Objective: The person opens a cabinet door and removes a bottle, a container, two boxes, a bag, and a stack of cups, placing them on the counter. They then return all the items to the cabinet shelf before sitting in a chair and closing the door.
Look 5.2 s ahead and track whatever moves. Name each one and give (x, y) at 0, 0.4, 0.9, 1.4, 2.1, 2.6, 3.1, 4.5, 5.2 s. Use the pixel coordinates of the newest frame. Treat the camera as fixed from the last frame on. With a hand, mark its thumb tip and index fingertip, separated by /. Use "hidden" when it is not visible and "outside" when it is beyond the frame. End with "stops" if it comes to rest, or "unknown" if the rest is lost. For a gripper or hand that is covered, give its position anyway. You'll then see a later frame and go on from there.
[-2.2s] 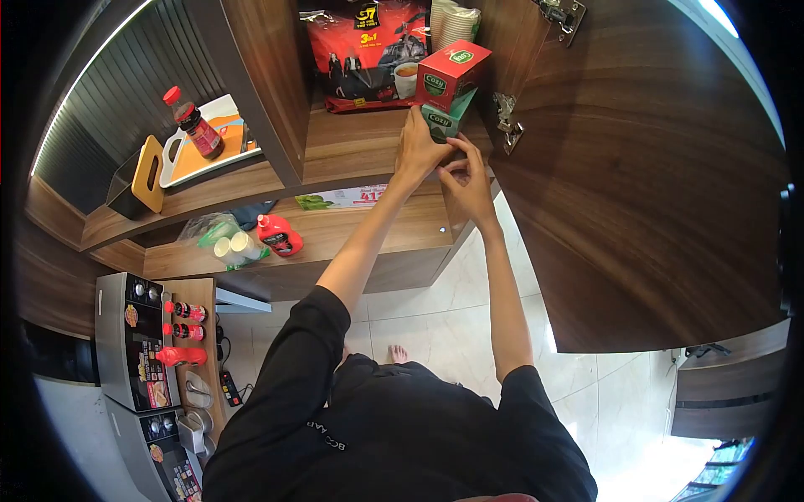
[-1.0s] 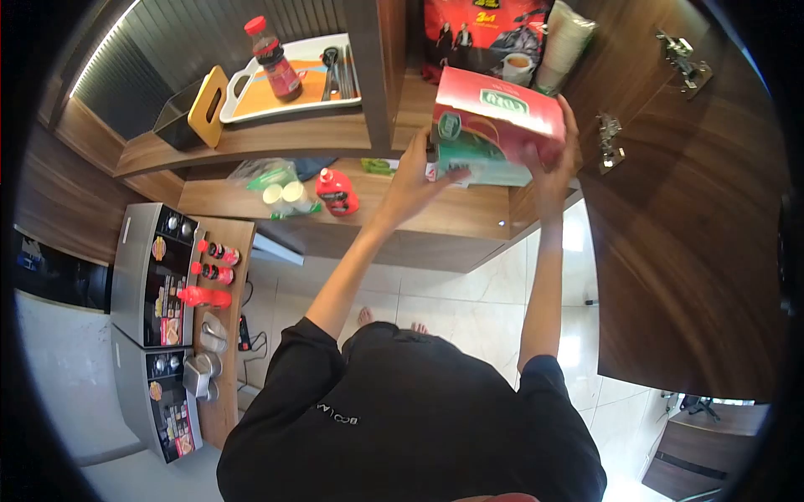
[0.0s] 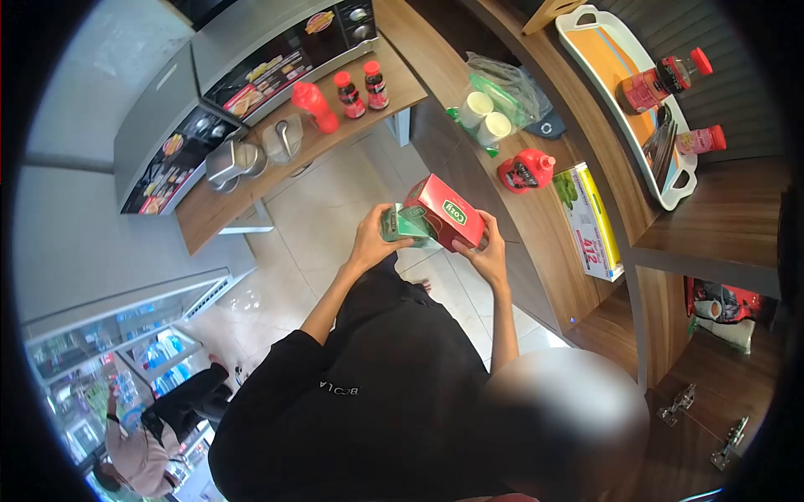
red Cozy tea box: (445, 212) (491, 211) (483, 204) (546, 308) (553, 338) (579, 235) (591, 250) stops
green Cozy tea box: (404, 225) (416, 163) (426, 105) (520, 233) (555, 236) stops
red and black G7 coffee bag: (725, 301) (725, 301) (725, 301) (725, 301) (725, 301) (725, 301) (725, 301) (726, 286) (627, 371)
left hand: (412, 241)/(393, 208) (411, 178)/(387, 159) (420, 120)/(396, 109) (508, 237)/(512, 206) (531, 227)/(542, 209) (440, 257)/(445, 247) (521, 288)/(534, 281) (678, 284)/(697, 246) (588, 378)/(605, 341)
right hand: (453, 243)/(474, 213) (483, 241)/(510, 231) (473, 234)/(498, 230) (524, 319)/(535, 331) (530, 348)/(547, 357) (567, 251)/(593, 246) (570, 284)/(586, 282) (683, 324)/(702, 329) (590, 386)/(621, 396)

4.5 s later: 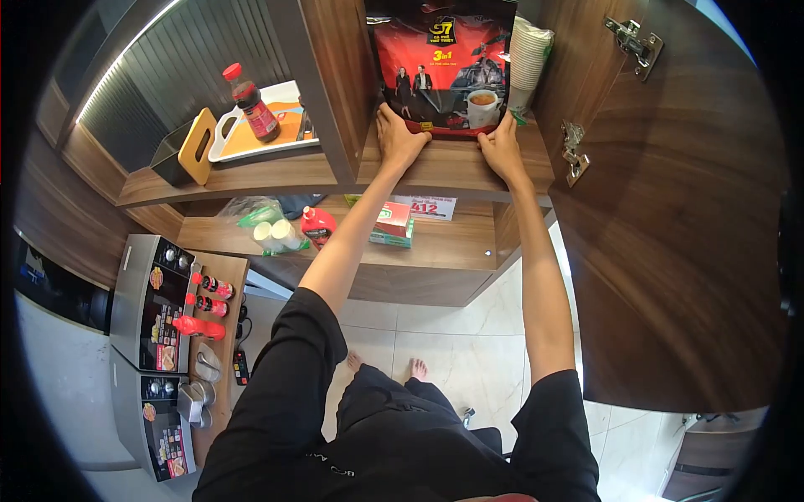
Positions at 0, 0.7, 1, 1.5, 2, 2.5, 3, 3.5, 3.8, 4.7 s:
red and black G7 coffee bag: (442, 70) (433, 226) (432, 297) (445, 235) (442, 228) stops
left hand: (427, 133)/(389, 104) (427, 275)/(381, 244) (423, 338)/(394, 317) (442, 274)/(413, 252) (431, 278)/(422, 262) (487, 133)/(473, 124) (478, 111)/(473, 110) (488, 96)/(484, 104) (498, 107)/(495, 111) (500, 104)/(490, 101)
right hand: (482, 132)/(507, 107) (466, 273)/(507, 237) (458, 336)/(474, 310) (471, 270)/(480, 249) (457, 280)/(466, 284) (508, 129)/(520, 142) (529, 116)/(532, 119) (492, 95)/(509, 109) (524, 81)/(497, 94) (520, 81)/(493, 88)

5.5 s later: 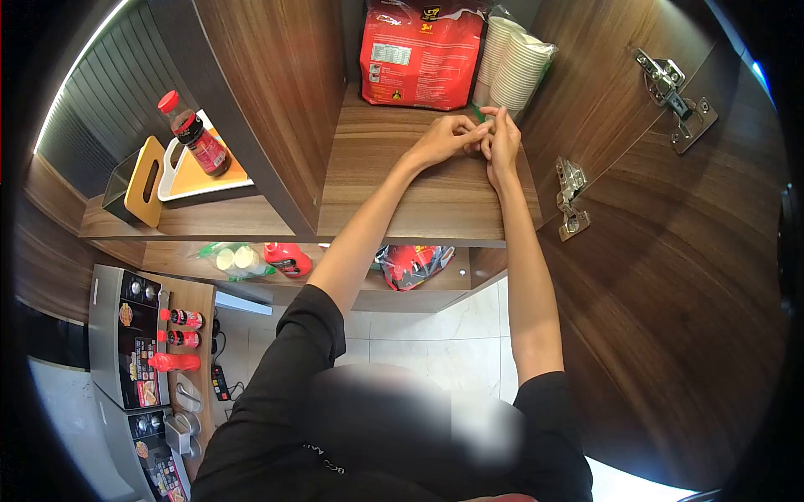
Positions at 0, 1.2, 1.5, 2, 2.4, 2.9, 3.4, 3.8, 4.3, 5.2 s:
left hand: (485, 131)/(478, 141) (451, 92)/(463, 116) (446, 94)/(457, 114) (454, 96)/(457, 116) (443, 91)/(457, 104) (436, 89)/(451, 101) (440, 88)/(459, 103) (432, 87)/(456, 99) (436, 89)/(447, 100) (379, 69)/(357, 74)
right hand: (506, 107)/(482, 110) (451, 125)/(446, 118) (451, 134)/(446, 132) (452, 134)/(445, 125) (447, 140)/(437, 133) (444, 136)/(436, 133) (447, 134)/(440, 121) (440, 140)/(435, 117) (444, 137)/(435, 121) (453, 120)/(478, 90)

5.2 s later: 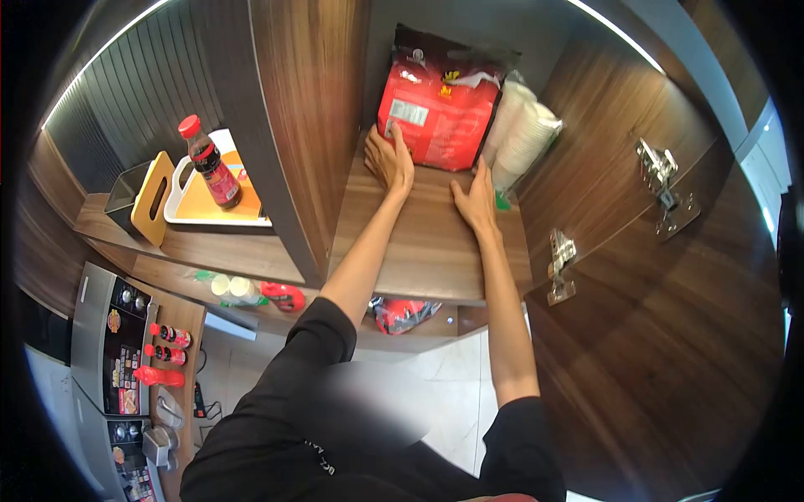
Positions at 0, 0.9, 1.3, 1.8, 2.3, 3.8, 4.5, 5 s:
red and black G7 coffee bag: (440, 107) (443, 161) (445, 199) (437, 307) (319, 388) (172, 305) stops
left hand: (396, 126)/(373, 126) (430, 276)/(395, 232) (436, 278)/(389, 226) (423, 373)/(361, 330) (315, 447)/(272, 428) (200, 323)/(183, 334) (239, 356)/(226, 356) (354, 382)/(346, 370)
right hand: (458, 182)/(485, 155) (488, 203)/(497, 190) (499, 200)/(491, 191) (491, 274)/(487, 252) (343, 380)/(338, 368) (165, 284)/(165, 288) (263, 368)/(266, 367) (363, 380)/(365, 370)

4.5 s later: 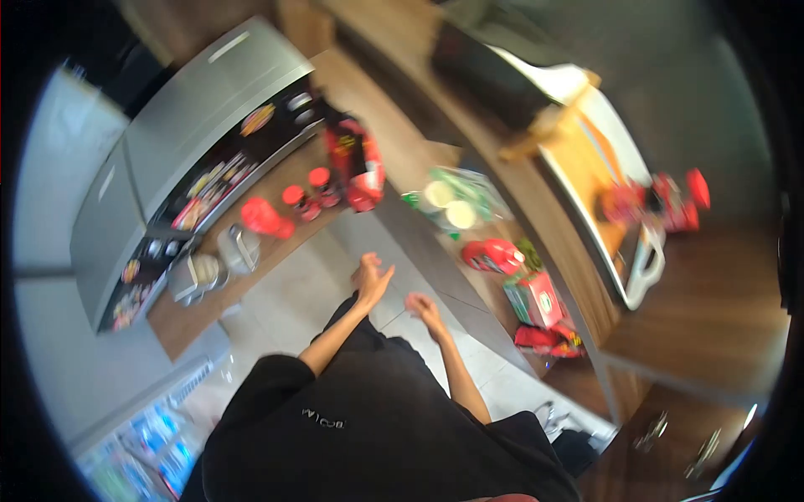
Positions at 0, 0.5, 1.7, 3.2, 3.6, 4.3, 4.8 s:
tall pack of paper cups: (703, 356) (703, 356) (702, 356) (503, 426) (487, 342) (524, 299) (519, 300)
left hand: (391, 268)/(374, 254) (529, 410)/(542, 406) (695, 328)/(695, 307) (477, 414)/(488, 390) (468, 338)/(467, 312) (499, 300)/(492, 272) (452, 313)/(450, 304)
right hand: (411, 300)/(408, 296) (523, 403)/(530, 398) (665, 361)/(681, 370) (489, 418)/(510, 407) (474, 344)/(483, 337) (500, 310)/(517, 307) (493, 357)/(500, 350)

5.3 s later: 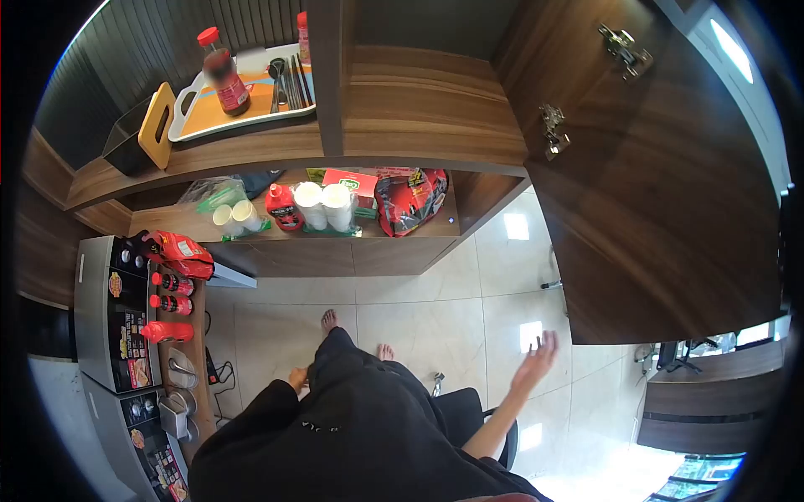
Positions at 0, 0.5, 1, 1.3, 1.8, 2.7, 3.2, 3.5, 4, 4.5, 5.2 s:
dark wooden cabinet door: (660, 195) (666, 200) (656, 189) (652, 198) (533, 89) stops
left hand: (308, 367)/(310, 373) (334, 371)/(328, 370) (318, 394)/(315, 391) (292, 406)/(291, 406) (283, 394)/(284, 397) (351, 359)/(346, 357) (437, 374)/(433, 370) (437, 372)/(437, 375) (338, 368)/(333, 369) (342, 392)/(337, 389) (349, 369)/(345, 367)
right hand: (550, 344)/(554, 333) (562, 351)/(593, 337) (556, 343)/(592, 341) (528, 356)/(572, 353) (301, 374)/(291, 357) (449, 409)/(448, 407) (386, 371)/(382, 365) (388, 375)/(383, 369) (445, 364)/(445, 358) (458, 395)/(459, 391) (450, 388)/(448, 385)

